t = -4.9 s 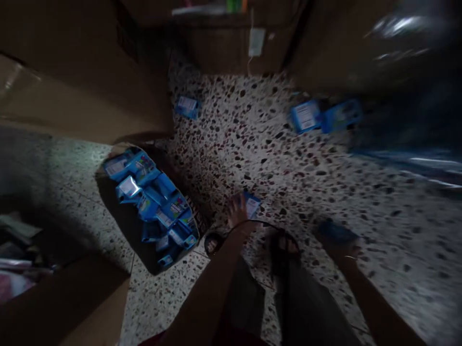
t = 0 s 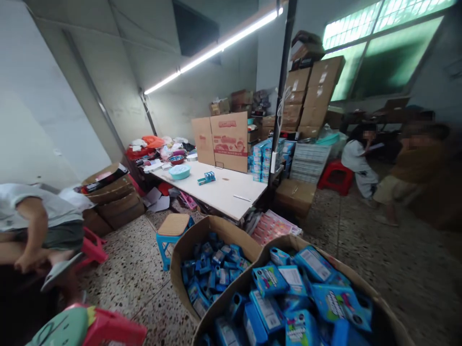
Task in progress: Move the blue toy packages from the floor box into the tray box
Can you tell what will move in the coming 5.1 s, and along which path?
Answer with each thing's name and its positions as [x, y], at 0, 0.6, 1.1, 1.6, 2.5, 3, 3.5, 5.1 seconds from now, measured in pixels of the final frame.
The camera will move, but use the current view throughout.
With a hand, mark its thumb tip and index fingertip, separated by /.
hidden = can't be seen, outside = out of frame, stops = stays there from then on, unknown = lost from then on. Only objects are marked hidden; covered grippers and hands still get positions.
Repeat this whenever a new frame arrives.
cardboard tray box of blue packages: hidden [207, 233] [223, 191] [220, 196] stops
bunch of blue toy packages: hidden hidden hidden [227, 279] [223, 288] [221, 285] [208, 215] hidden

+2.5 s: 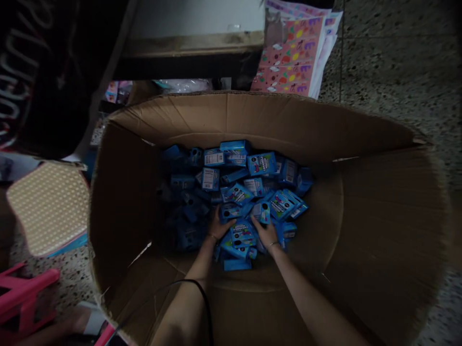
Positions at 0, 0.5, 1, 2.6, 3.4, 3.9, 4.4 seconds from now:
bunch of blue toy packages: [241, 231] [251, 250] hidden hidden hidden hidden hidden
left hand: [237, 221]/[222, 206] [250, 241]/[227, 226] unknown
right hand: [251, 216]/[257, 210] [255, 237]/[255, 231] unknown

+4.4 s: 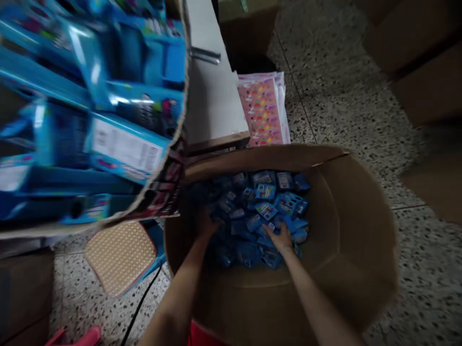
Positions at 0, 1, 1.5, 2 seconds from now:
bunch of blue toy packages: hidden [243, 227] [265, 251] hidden
left hand: [222, 222]/[207, 205] [242, 226]/[237, 218] [267, 270]/[247, 235] unknown
right hand: [265, 221]/[285, 215] [250, 214]/[247, 215] [277, 252]/[268, 249] unknown

